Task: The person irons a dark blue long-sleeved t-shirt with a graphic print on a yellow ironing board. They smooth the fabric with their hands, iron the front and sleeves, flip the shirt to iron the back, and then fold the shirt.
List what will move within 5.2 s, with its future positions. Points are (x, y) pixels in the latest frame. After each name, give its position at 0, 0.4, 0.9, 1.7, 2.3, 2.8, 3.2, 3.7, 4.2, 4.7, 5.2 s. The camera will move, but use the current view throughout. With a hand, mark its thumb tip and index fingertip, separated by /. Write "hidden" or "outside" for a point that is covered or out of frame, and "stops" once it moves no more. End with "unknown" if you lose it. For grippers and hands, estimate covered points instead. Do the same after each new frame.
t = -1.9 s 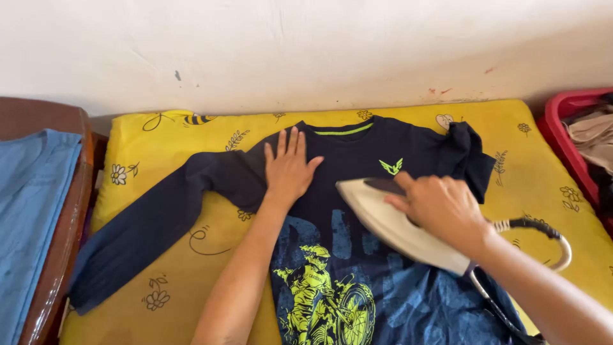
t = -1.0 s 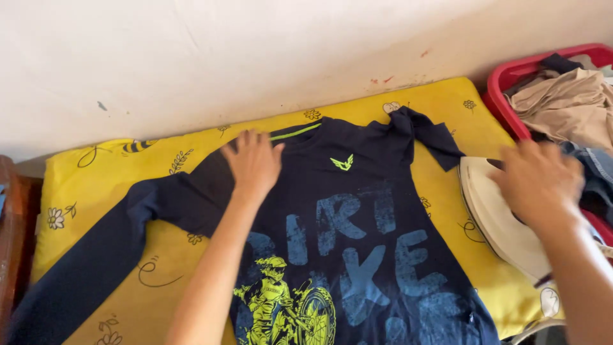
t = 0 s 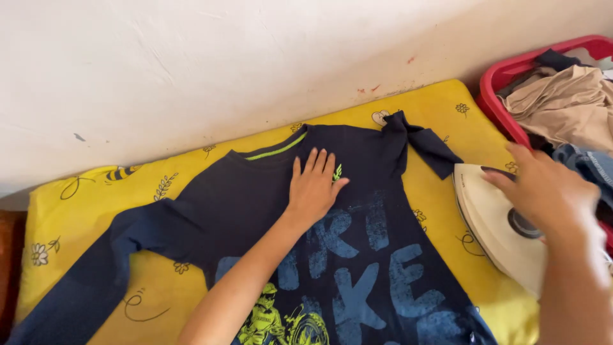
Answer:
dark blue long-sleeved graphic t-shirt: (321, 254) (321, 254) (321, 254) (321, 254) (321, 254) (327, 265) (321, 240) (324, 268) (334, 277) (357, 312) (313, 224)
cream and purple electric iron: (512, 225) (426, 180) (394, 166) (353, 169) (511, 230) (361, 207) (391, 271) (281, 235) (289, 255) (289, 298) (312, 293)
left hand: (348, 178)/(333, 156) (333, 146)/(321, 125) (303, 135)/(303, 116) (243, 151)/(235, 159) (218, 207)/(208, 200) (222, 246)/(183, 229) (207, 227)/(141, 219) (201, 235)/(158, 223) (255, 333)/(206, 313) (254, 341)/(196, 322) outside/(182, 334)
right hand: (487, 176)/(505, 147) (415, 135)/(414, 120) (364, 132)/(373, 123) (329, 158)/(345, 137) (479, 195)/(506, 181) (338, 205)/(345, 180) (373, 263)/(380, 236) (255, 226)/(271, 199) (273, 258)/(272, 228) (272, 303)/(271, 269) (299, 283)/(303, 260)

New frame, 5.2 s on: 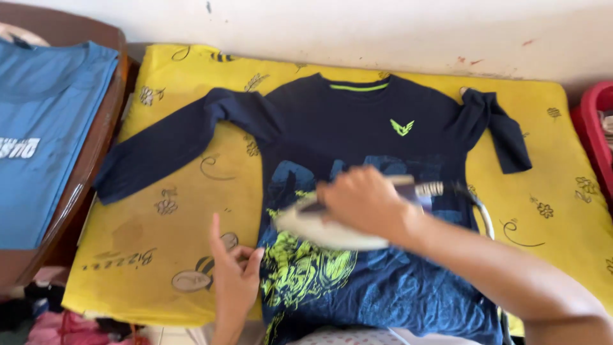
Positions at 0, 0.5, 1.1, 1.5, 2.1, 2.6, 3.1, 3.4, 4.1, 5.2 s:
dark blue long-sleeved graphic t-shirt: (364, 163) (354, 182) (354, 191) (354, 196) (345, 197) (341, 197) (350, 213) (357, 201) (369, 215) (369, 215)
cream and purple electric iron: (345, 216) (400, 210) (443, 212) (565, 234) outside outside outside outside outside (453, 249)
left hand: (261, 250)/(215, 216) (249, 252)/(204, 217) (239, 253)/(193, 219) (247, 246)/(215, 204) (235, 113)/(228, 105) (227, 114)/(209, 89) (224, 330)/(226, 293) (210, 304)/(227, 290) (330, 256)/(323, 218) outside/(377, 323)
right hand: (324, 216)/(334, 199) (364, 205)/(380, 196) (398, 214)/(424, 194) (530, 201)/(566, 205) (431, 118)/(433, 100) (433, 123)/(439, 93) (479, 314)/(460, 306) (490, 301)/(471, 289) (422, 250)/(451, 225) (419, 233)/(441, 211)

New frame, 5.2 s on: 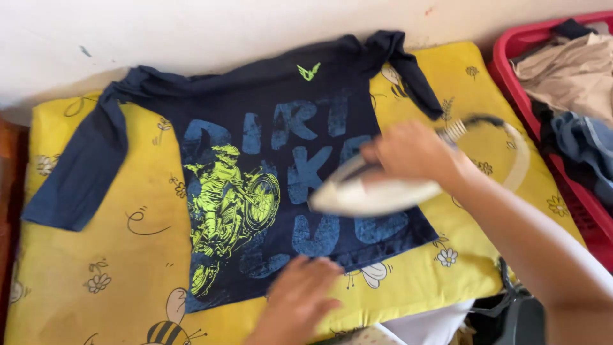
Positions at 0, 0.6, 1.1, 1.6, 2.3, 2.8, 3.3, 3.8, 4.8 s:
dark blue long-sleeved graphic t-shirt: (287, 168) (287, 168) (287, 168) (303, 185) (292, 148) (301, 180) (300, 150) (300, 154) (276, 159)
cream and purple electric iron: (383, 182) (438, 196) (372, 206) (251, 141) (274, 222) (269, 135) (247, 196) (263, 254) (345, 164)
left hand: (339, 301)/(338, 273) (179, 283)/(155, 266) (213, 253)/(183, 232) (224, 254)/(191, 229) (227, 260)/(179, 233) (227, 263)/(182, 236) (230, 266)/(173, 241) (176, 296)/(145, 290) (198, 294)/(155, 261)
right hand: (364, 183)/(380, 157) (410, 179)/(444, 172) (351, 192)/(383, 171) (219, 124)/(238, 99) (249, 215)/(265, 188) (243, 122)/(260, 99) (218, 192)/(235, 166) (240, 246)/(261, 229) (323, 165)/(340, 141)

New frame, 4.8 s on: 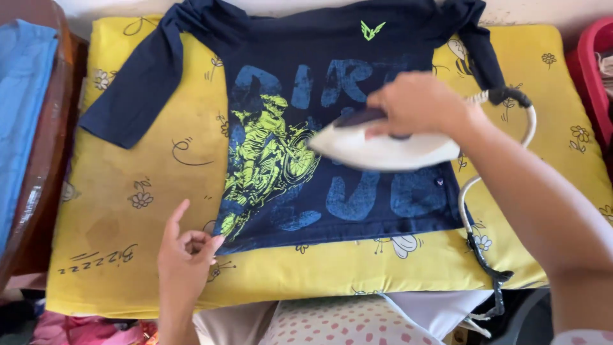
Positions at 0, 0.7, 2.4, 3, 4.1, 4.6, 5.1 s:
dark blue long-sleeved graphic t-shirt: (321, 120) (328, 130) (360, 206) (375, 188) outside (391, 145) (389, 146)
cream and purple electric iron: (388, 139) (448, 215) (571, 185) stops
left hand: (221, 238)/(185, 200) (213, 243)/(177, 205) (307, 229)/(324, 226) (383, 74)/(382, 69) outside (221, 223)/(227, 231) (307, 131)/(302, 126)
right hand: (363, 137)/(385, 115) (436, 208)/(450, 182) (556, 300)/(578, 298) (591, 281)/(604, 269) outside (533, 252)/(514, 236) (530, 253)/(517, 225)

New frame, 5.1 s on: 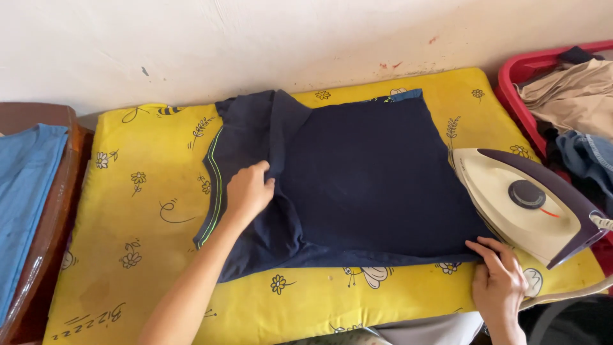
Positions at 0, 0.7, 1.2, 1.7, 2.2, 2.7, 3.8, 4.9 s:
dark blue long-sleeved graphic t-shirt: (345, 187) (337, 201) (333, 202) (333, 198) (331, 198) (334, 199) (325, 200) (325, 200)
cream and purple electric iron: (522, 201) (522, 201) (522, 201) (522, 201) (522, 201) (499, 193) (251, 143) (302, 173)
left hand: (272, 183)/(267, 180) (239, 344)/(239, 326) (226, 113)/(225, 111) (246, 110)/(244, 100) (228, 119)/(218, 129) (216, 135)/(203, 147) (193, 161)/(178, 146) (262, 136)/(265, 126)
right hand: (490, 268)/(470, 243) (497, 264)/(473, 240) (413, 97)/(418, 87) (408, 96)/(422, 93) (379, 105)/(392, 101) (472, 158)/(497, 137) (219, 139)/(237, 123) (290, 173)/(299, 150)

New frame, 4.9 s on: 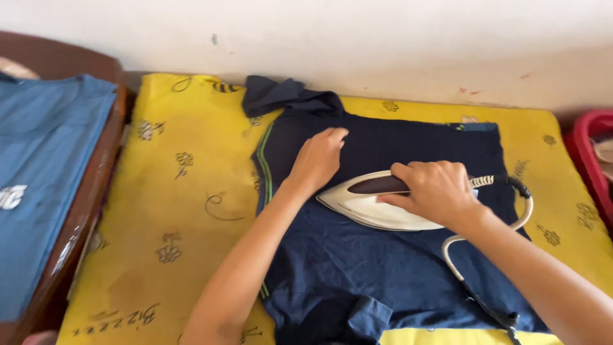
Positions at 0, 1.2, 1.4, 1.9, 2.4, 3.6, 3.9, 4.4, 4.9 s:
dark blue long-sleeved graphic t-shirt: (383, 244) (383, 244) (383, 244) (383, 244) (383, 244) (383, 244) (377, 208) (404, 215) (404, 215)
cream and purple electric iron: (395, 201) (491, 215) (514, 157) (491, 157) (523, 174) (525, 198) (525, 198) (525, 198) (517, 221)
left hand: (340, 144)/(344, 133) (410, 142)/(401, 117) (415, 141)/(402, 116) (432, 137)/(426, 115) (435, 138)/(427, 116) (439, 344)/(457, 321) (519, 326)/(534, 302) outside/(569, 301) outside
right hand: (384, 199)/(398, 175) (485, 188)/(520, 191) (507, 129)/(546, 132) (486, 127)/(513, 123) (521, 141)/(552, 145) (557, 235)/(580, 236) (557, 315)/(575, 323) (594, 311)/outside (491, 222)/(521, 203)

